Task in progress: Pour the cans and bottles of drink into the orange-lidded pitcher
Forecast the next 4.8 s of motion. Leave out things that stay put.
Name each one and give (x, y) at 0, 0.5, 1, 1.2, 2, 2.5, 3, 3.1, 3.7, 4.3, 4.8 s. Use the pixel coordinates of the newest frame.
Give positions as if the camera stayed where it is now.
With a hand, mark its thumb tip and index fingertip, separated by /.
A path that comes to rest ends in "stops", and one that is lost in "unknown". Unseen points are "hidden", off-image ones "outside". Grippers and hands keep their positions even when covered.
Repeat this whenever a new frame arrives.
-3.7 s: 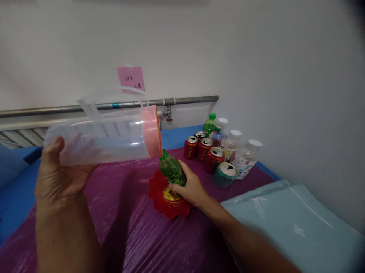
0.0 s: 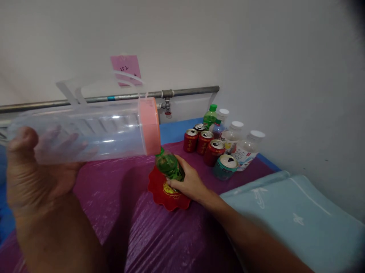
clear plastic pitcher: hidden hidden (101, 119) (98, 119) (116, 148) (152, 176) (141, 179) (132, 186) (111, 196) (112, 175) (112, 175)
orange pitcher lid: hidden hidden (161, 120) (163, 122) (139, 123) (153, 139) (136, 136) (124, 145) (96, 157) (104, 151) (104, 151)
green tea bottle: (170, 167) (171, 166) (171, 165) (171, 167) (176, 168) (190, 167) (178, 172) (170, 175) (162, 183) (182, 163) (179, 166)
right hand: (169, 181)/(170, 155) (170, 179)/(169, 153) (170, 178)/(170, 152) (169, 180)/(169, 154) (174, 179)/(173, 154) (193, 174)/(187, 157) (180, 182)/(175, 162) (172, 187)/(167, 166) (164, 196)/(159, 170) (178, 173)/(181, 153) (176, 174)/(179, 156)

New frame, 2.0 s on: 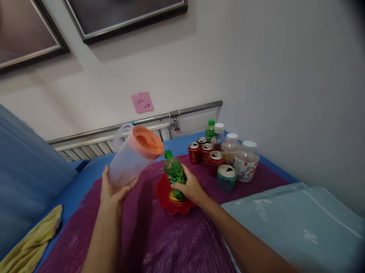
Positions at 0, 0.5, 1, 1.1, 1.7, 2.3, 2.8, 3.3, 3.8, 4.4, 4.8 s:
clear plastic pitcher: (131, 159) (154, 180) (146, 181) (140, 185) (127, 188) (129, 178) stops
orange pitcher lid: (147, 142) (156, 152) (144, 151) (137, 157) (119, 165) (124, 162) stops
green tea bottle: (176, 176) (182, 173) (173, 176) (167, 179) (161, 185) (179, 171) (177, 174) (175, 178) (173, 177) (172, 178) (174, 180)
green bottle cap: (105, 224) (105, 224) (105, 224) (105, 224) (105, 224) (105, 224) (102, 225) (132, 187) (161, 156) (159, 159) (161, 162)
left hand: (111, 164)/(119, 163) (142, 181)/(153, 180) (138, 184)/(142, 181) (134, 190)/(135, 181) (142, 195)/(126, 182) (144, 184)/(128, 176) (107, 223)/(103, 222) (134, 189)/(132, 182) (159, 156)/(157, 154) (158, 164)/(157, 157) (156, 168)/(159, 159)
right hand: (173, 184)/(174, 164) (183, 178)/(181, 165) (173, 184)/(172, 169) (167, 187)/(166, 172) (161, 194)/(160, 175) (175, 178)/(179, 163) (174, 180)/(178, 165) (171, 186)/(173, 166) (171, 188)/(172, 164) (172, 191)/(170, 166) (174, 191)/(171, 167)

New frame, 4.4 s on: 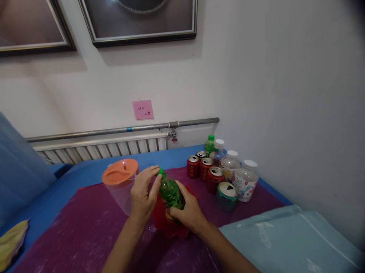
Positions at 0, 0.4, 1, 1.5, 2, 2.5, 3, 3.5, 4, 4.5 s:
green tea bottle: (172, 194) (174, 197) (175, 197) (176, 194) (180, 189) (198, 172) stops
green bottle cap: (161, 172) (163, 176) (168, 172) (170, 170) (175, 163) (198, 156) (194, 157) (196, 155) stops
left hand: (159, 178)/(159, 170) (158, 182)/(163, 173) (161, 178)/(168, 167) (164, 178)/(171, 164) (162, 179)/(164, 158) (151, 198)/(155, 188) (154, 204)/(159, 197) (155, 205)/(159, 200) stops
right hand: (171, 209)/(169, 180) (173, 210)/(171, 181) (170, 210)/(172, 180) (172, 208)/(174, 178) (177, 200)/(181, 174) (191, 179)/(201, 164) (188, 179)/(198, 165) (190, 180)/(202, 164) (193, 182)/(195, 174) (187, 190)/(189, 183)

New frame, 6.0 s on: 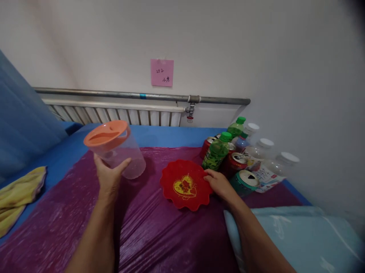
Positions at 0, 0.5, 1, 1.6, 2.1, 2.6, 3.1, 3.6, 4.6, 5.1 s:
clear plastic pitcher: (119, 152) (131, 154) (134, 155) stops
orange pitcher lid: (107, 134) (124, 136) (129, 135) stops
red scalloped plate: (185, 185) (183, 187) (177, 194) (175, 194) (174, 197) (174, 197) (172, 193) stops
left hand: (131, 157)/(105, 147) (138, 161)/(113, 146) (105, 156)/(98, 153) (109, 157)/(98, 155) (109, 147)/(117, 148) (112, 152)/(122, 150) unknown
right hand: (205, 177)/(199, 176) (201, 178)/(196, 175) (195, 181)/(189, 179) (194, 181)/(187, 179) (193, 183)/(188, 183) (191, 177)/(189, 181) (197, 172)/(193, 174) (200, 175)/(197, 165) (257, 223)/(301, 170) (175, 198)/(171, 184)

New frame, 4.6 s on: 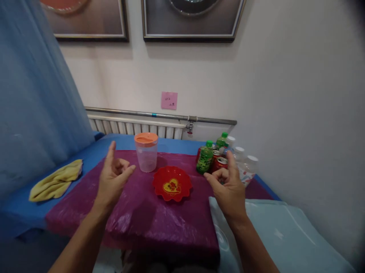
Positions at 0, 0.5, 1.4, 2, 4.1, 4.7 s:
left hand: (134, 167)/(111, 142) (132, 144)/(131, 142) (151, 154)/(135, 140) (151, 155)/(139, 142) unknown
right hand: (208, 172)/(228, 150) (172, 167)/(171, 163) (148, 139)/(147, 139) (148, 139)/(145, 140) (146, 138)/(142, 138) (147, 138)/(145, 140)

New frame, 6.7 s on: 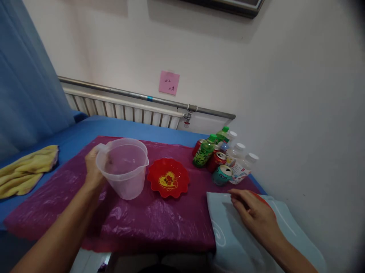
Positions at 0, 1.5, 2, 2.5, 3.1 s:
orange pitcher lid: (260, 200) (255, 207) stops
left hand: (111, 146)/(106, 155) (117, 146)/(114, 142) (119, 142)/(114, 138) (108, 131)/(105, 128) (108, 149)/(107, 146)
right hand: (233, 197)/(227, 194) (170, 148)/(171, 146) (170, 147)/(172, 145) (188, 166)/(187, 164) (185, 177)/(182, 175)

